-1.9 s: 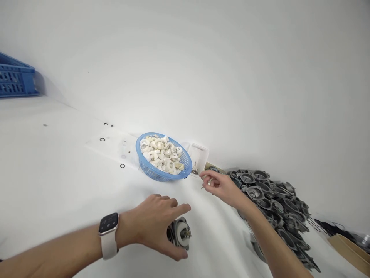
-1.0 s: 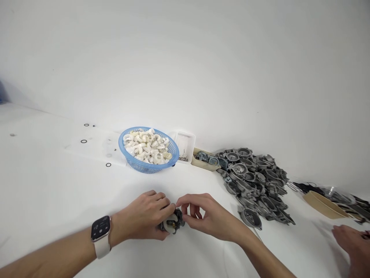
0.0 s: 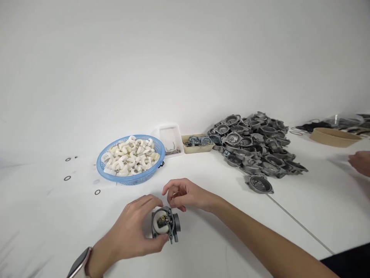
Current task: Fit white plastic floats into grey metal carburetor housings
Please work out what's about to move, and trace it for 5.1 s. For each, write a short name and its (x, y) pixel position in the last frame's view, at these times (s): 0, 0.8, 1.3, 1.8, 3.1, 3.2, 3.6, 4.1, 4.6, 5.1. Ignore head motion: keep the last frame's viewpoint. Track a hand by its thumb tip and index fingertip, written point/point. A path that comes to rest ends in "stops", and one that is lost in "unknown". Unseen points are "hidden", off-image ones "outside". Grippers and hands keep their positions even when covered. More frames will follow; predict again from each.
left hand: (159, 233)/(165, 210) (162, 227)/(167, 213) (163, 227)/(168, 214) (164, 227)/(170, 212) (166, 234)/(170, 212) stops
right hand: (171, 206)/(164, 196) (173, 206)/(162, 193) (170, 206)/(161, 193) (168, 199)/(163, 199) (169, 191)/(167, 201) (169, 191)/(167, 200) (169, 192)/(167, 201) (168, 195)/(166, 203) stops

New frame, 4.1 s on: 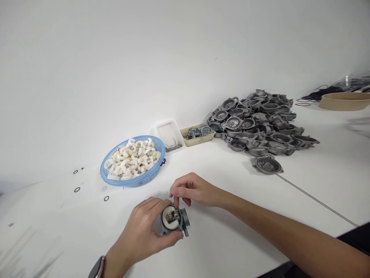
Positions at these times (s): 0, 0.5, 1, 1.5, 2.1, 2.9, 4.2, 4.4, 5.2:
grey carburetor housing with white float: (173, 220) (173, 220) (173, 220) (172, 220) (176, 230) (359, 125) hidden hidden hidden
left hand: (175, 230)/(176, 209) (176, 230)/(176, 210) (176, 230)/(176, 209) (176, 230)/(175, 208) (152, 208)/(158, 201) (178, 238)/(177, 222) (184, 242)/(178, 223) (183, 242)/(177, 224) (181, 237)/(176, 223)
right hand: (171, 192)/(171, 200) (171, 192)/(170, 200) (171, 192)/(170, 200) (171, 192)/(170, 199) (180, 253)/(157, 213) (344, 126)/(348, 114) unknown

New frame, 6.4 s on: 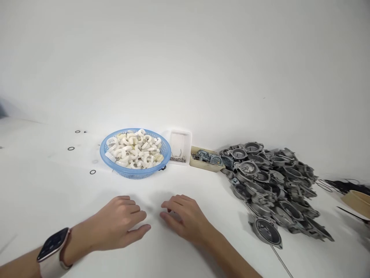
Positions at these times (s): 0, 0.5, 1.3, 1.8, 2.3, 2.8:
left hand: (147, 223)/(136, 226) (148, 220)/(135, 223) (151, 232)/(139, 235) (150, 236)/(139, 236) (149, 232)/(137, 236) (148, 231)/(136, 234)
right hand: (164, 211)/(164, 209) (168, 205)/(168, 207) (164, 172)/(166, 167) (163, 167)/(164, 171) stops

